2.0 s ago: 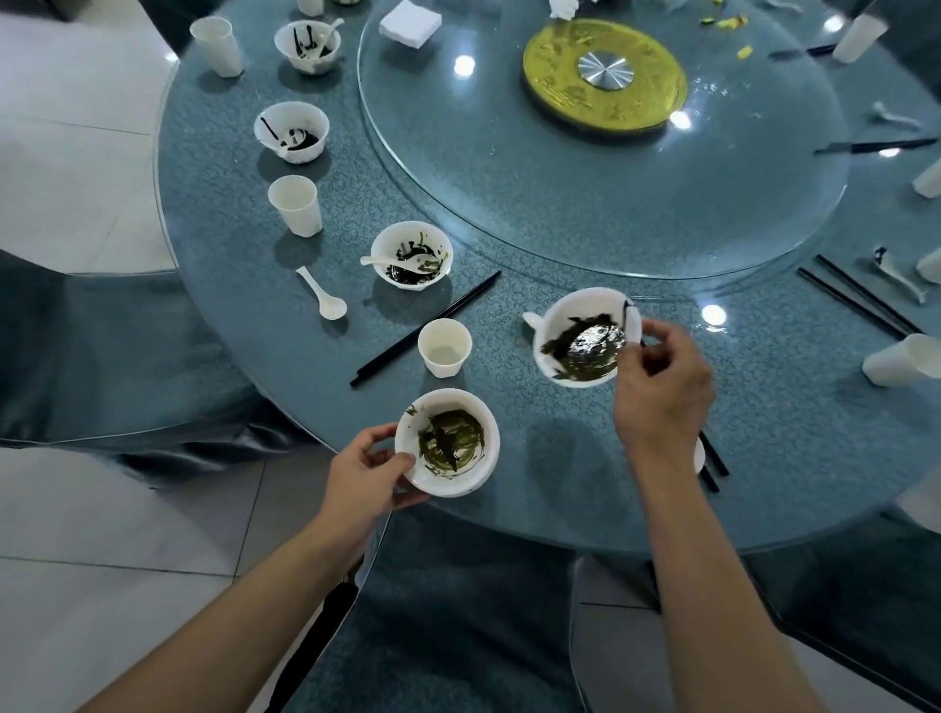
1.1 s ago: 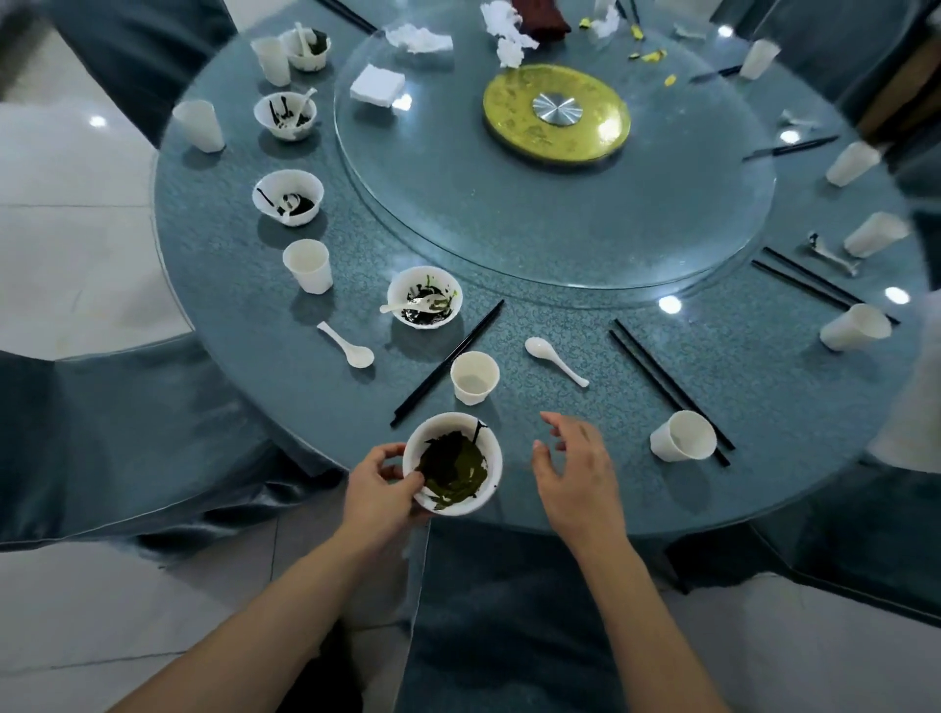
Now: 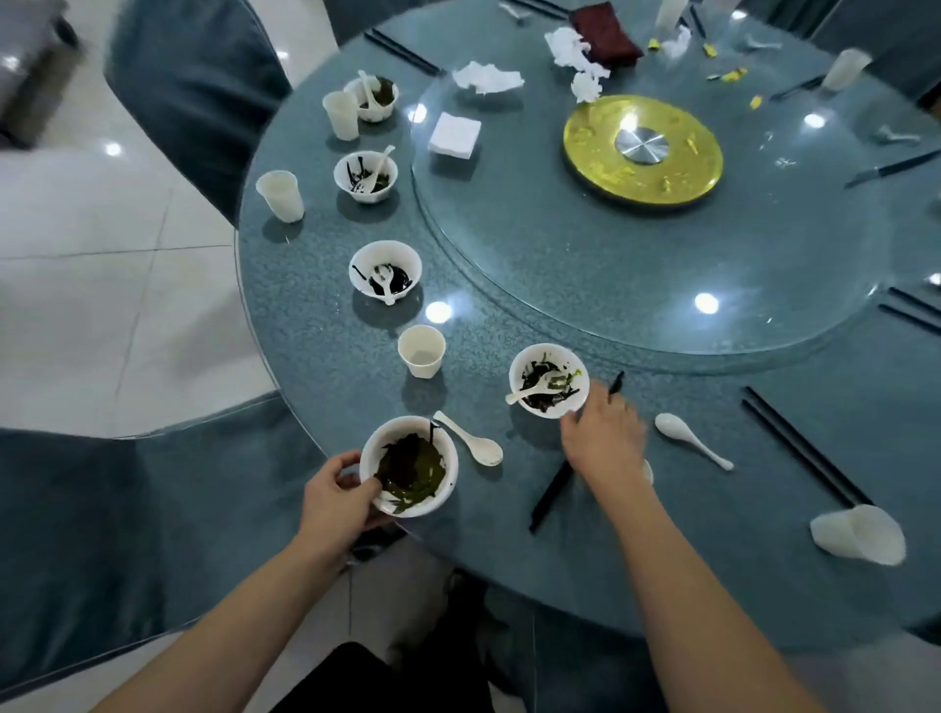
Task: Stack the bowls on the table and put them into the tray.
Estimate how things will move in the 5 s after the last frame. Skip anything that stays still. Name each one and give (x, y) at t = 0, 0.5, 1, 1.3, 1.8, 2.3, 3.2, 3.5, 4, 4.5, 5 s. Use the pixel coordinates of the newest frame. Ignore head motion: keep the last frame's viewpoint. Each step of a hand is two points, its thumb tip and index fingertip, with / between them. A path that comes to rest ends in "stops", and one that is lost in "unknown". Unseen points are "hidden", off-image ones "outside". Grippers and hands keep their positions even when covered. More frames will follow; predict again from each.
white bowl stack with leftovers: (409, 470) (400, 452) (406, 449) (402, 456) (406, 451) (223, 514) outside outside outside outside outside
white bowl with green leftovers: (409, 466) (400, 448) (406, 445) (400, 452) hidden hidden hidden hidden hidden hidden hidden
white bowl with dark scraps: (548, 379) (549, 372) (577, 334) (432, 392) (404, 444) (232, 505) outside outside outside outside outside
left hand: (376, 487)/(374, 459) (369, 464)/(364, 437) (375, 459)/(371, 432) (361, 440)/(373, 438) (374, 466)/(366, 440) (184, 535)/(168, 507) outside outside outside outside outside
right hand: (573, 414)/(596, 395) (563, 362)/(565, 348) (593, 339)/(598, 315) (468, 390)/(469, 367) (437, 425)/(443, 396) (315, 455)/(310, 415) outside outside outside outside (43, 219)/(77, 204)

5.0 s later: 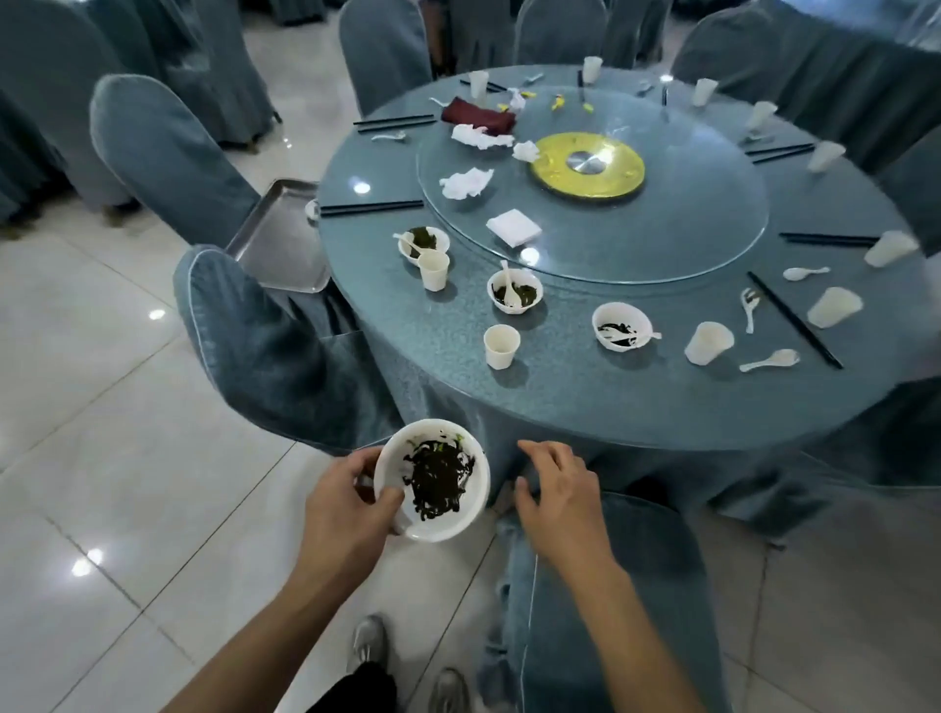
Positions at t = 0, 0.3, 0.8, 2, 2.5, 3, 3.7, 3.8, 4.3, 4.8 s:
white bowl stack with leftovers: (432, 484) (455, 412) (450, 367) (512, 346) (515, 343) (522, 351) (516, 338) (516, 334) (516, 335) (508, 350)
white bowl with dark scraps: (432, 479) (456, 408) (451, 363) (510, 343) (514, 340) hidden hidden hidden hidden hidden
white bowl with black sauce: (622, 326) (622, 326) (622, 326) (614, 315) (641, 293) (525, 329) (516, 337) (516, 334) (515, 335) (505, 353)
white bowl with green sauce: (515, 291) (515, 291) (515, 291) (515, 291) (515, 291) (515, 291) (519, 288) (528, 288) (573, 261) (529, 316)
white ceramic spoon: (629, 337) (629, 337) (629, 337) (614, 293) (596, 330) stops
white ceramic spoon: (510, 287) (510, 287) (510, 287) (510, 287) (510, 287) (510, 287) (510, 287) (522, 294) (541, 306) (541, 306)
left hand: (394, 488)/(398, 455) (425, 406)/(430, 380) (429, 359)/(436, 338) (489, 345)/(490, 331) (491, 342)/(493, 327) (481, 316)/(499, 321) (498, 345)/(493, 316) (499, 340)/(494, 314) (497, 339)/(495, 317) (476, 328)/(489, 324)
right hand: (521, 481)/(524, 446) (534, 427)/(543, 401) (503, 367)/(522, 347) (630, 317)/(632, 306) (659, 291)/(661, 278) (555, 322)/(550, 309) (536, 295)/(539, 286) (547, 289)/(546, 279) (589, 259)/(583, 244) (552, 312)/(552, 296)

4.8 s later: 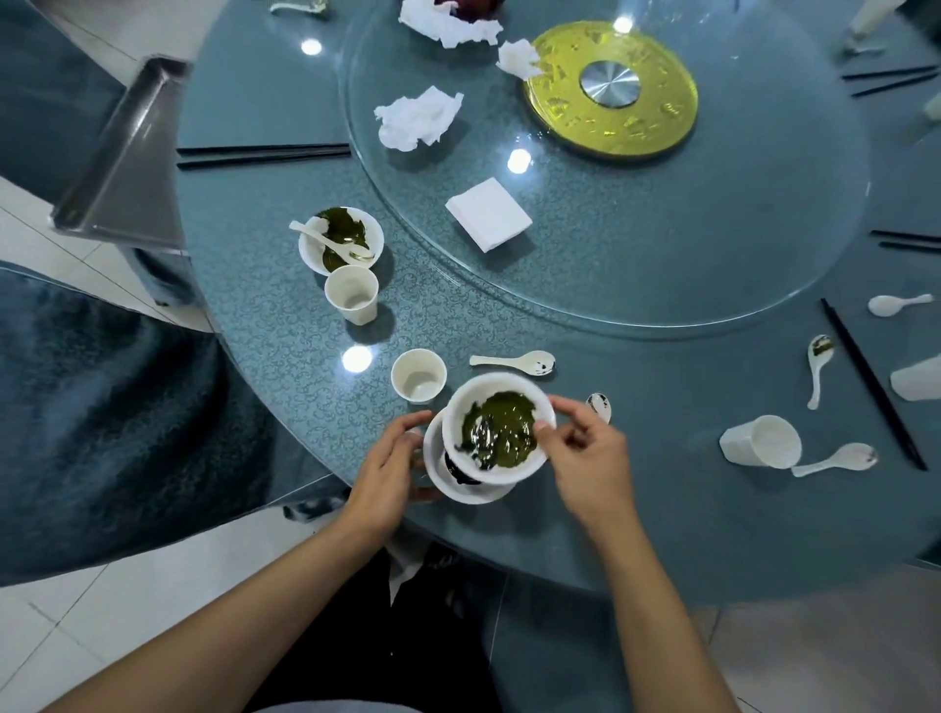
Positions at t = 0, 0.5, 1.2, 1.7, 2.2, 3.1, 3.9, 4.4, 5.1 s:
white bowl stack with leftovers: (462, 473) (476, 464) (291, 414) (242, 321) (245, 311) (238, 312) (208, 318) outside outside
white bowl with green sauce: (498, 426) (476, 457) (295, 410) (249, 319) (251, 312) hidden hidden hidden hidden
white bowl with green leaves: (341, 241) (341, 241) (341, 241) (337, 240) (357, 246) (269, 319) (244, 335) (20, 324) outside
left hand: (411, 433)/(434, 420) (438, 469)/(438, 422) (249, 419)/(250, 386) (200, 326)/(197, 296) (200, 319)/(202, 290) (177, 302)/(200, 296) (182, 337)/(166, 283) outside outside
right hand: (536, 422)/(538, 401) (512, 448)/(516, 429) (333, 397)/(334, 384) (320, 240)/(321, 236) (358, 219)/(362, 210) (257, 263)/(250, 254) (274, 262)/(273, 235) (64, 255)/(53, 223) outside

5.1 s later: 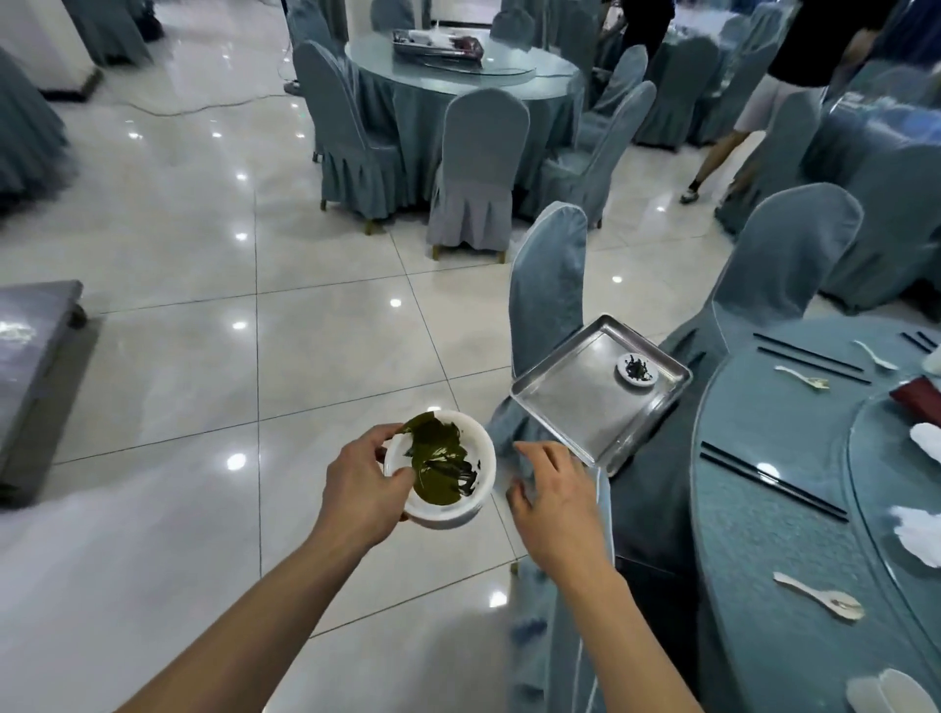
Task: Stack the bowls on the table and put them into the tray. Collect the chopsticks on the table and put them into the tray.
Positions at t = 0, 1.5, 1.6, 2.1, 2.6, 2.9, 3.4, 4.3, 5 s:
white bowl stack with leftovers: (443, 476) (555, 289) (565, 293) (588, 349) stops
white bowl with green leaves: (441, 466) (556, 286) (566, 291) (589, 346) (587, 359) stops
left hand: (407, 468)/(408, 423) (544, 278)/(552, 258) (553, 283)/(563, 262) (579, 337)/(585, 326) (577, 351)/(581, 344) (585, 346)/(584, 332) (635, 308)/(644, 299) (740, 349)/(751, 354) (717, 389)/(723, 398)
right hand: (514, 480)/(519, 444) (595, 307)/(607, 293) (604, 309)/(616, 297) (621, 346)/(630, 336) (611, 362)/(619, 353) (615, 357)/(624, 348) (652, 322)/(666, 313) (754, 403)/(782, 408) (741, 476)/(748, 496)

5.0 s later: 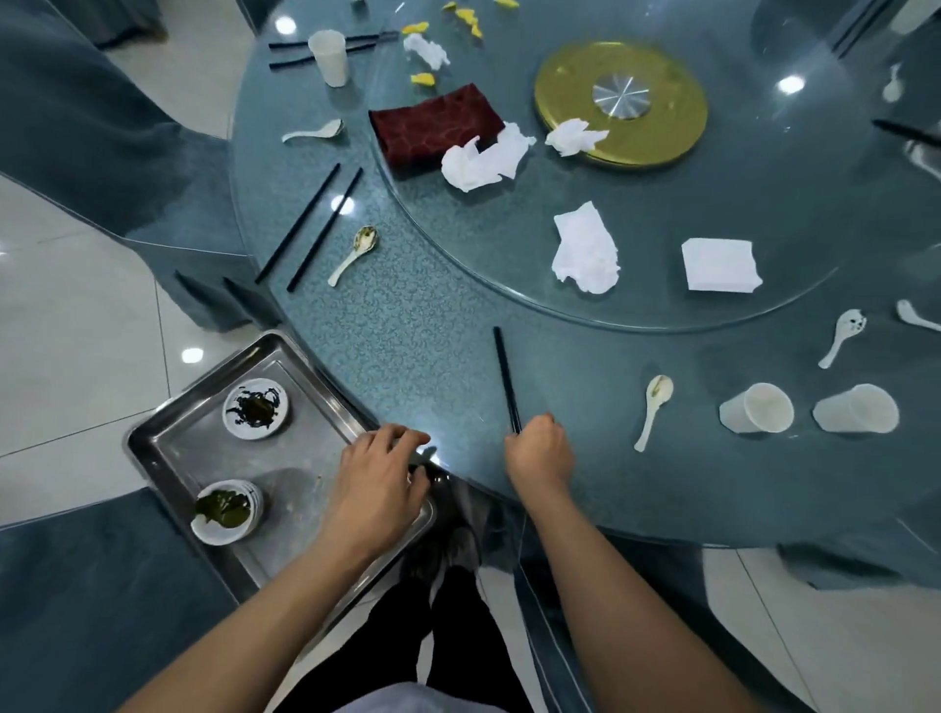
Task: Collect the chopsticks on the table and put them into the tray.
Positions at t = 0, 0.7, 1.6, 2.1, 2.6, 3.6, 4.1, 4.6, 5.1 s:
pair of black chopsticks: (507, 385) (384, 456) outside outside outside outside (143, 227) (180, 211) (186, 191)
pair of black chopsticks: (312, 226) (312, 226) (312, 226) (312, 226) (312, 226) (312, 226) (312, 226) (320, 208) (280, 177)
left hand: (421, 474)/(423, 447) (343, 470)/(364, 460) outside outside outside outside (8, 89)/(45, 128) (94, 85)/(121, 118) (91, 51)/(117, 84)
right hand: (518, 434)/(539, 430) (368, 532)/(380, 533) outside outside outside outside (194, 215)/(228, 209) (288, 237)/(309, 243) (249, 196)/(254, 208)

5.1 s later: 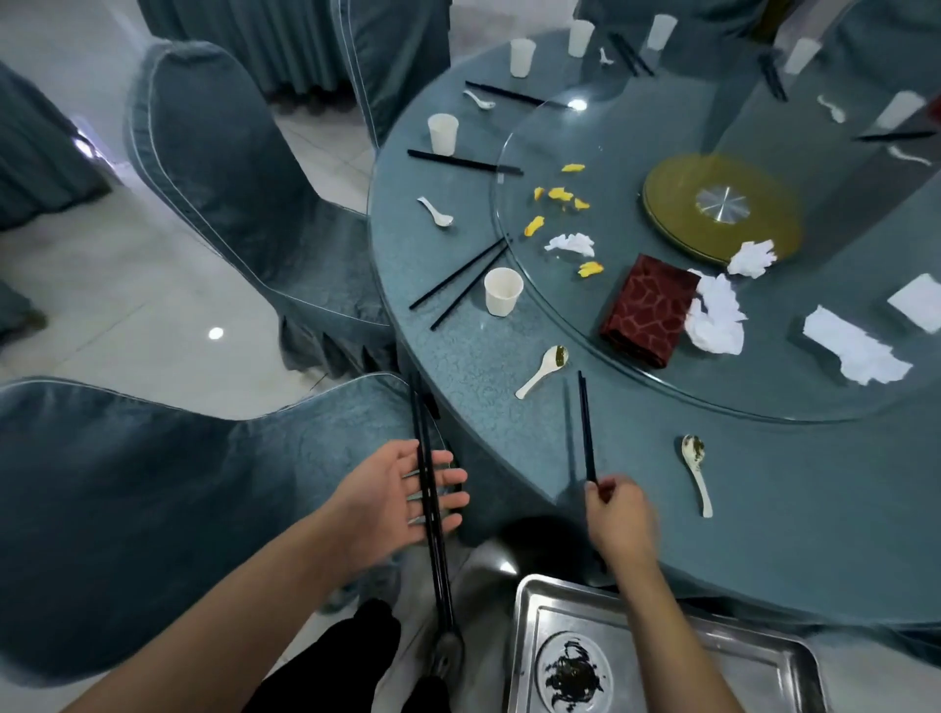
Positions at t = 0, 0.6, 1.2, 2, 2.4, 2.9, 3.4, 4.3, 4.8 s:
pair of black chopsticks: (432, 507) (363, 364) (336, 344) (347, 342) (326, 350) (180, 366) outside outside outside
pair of black chopsticks: (588, 441) (375, 385) (341, 349) (351, 348) (332, 356) (194, 372) outside outside outside
pair of black chopsticks: (462, 282) (462, 282) (468, 266) (446, 310) (406, 312) (189, 361) outside outside outside
left hand: (417, 449)/(449, 464) (357, 338)/(380, 341) (331, 318)/(352, 321) (334, 315)/(360, 322) (297, 318)/(330, 325) (174, 354)/(186, 340) outside outside outside
right hand: (589, 482)/(593, 490) (365, 367)/(379, 372) (416, 290)/(438, 272) (458, 342)/(463, 336) (409, 327)/(412, 327) (216, 376)/(225, 362) (2, 444)/(3, 415) outside (18, 182)/(43, 171)

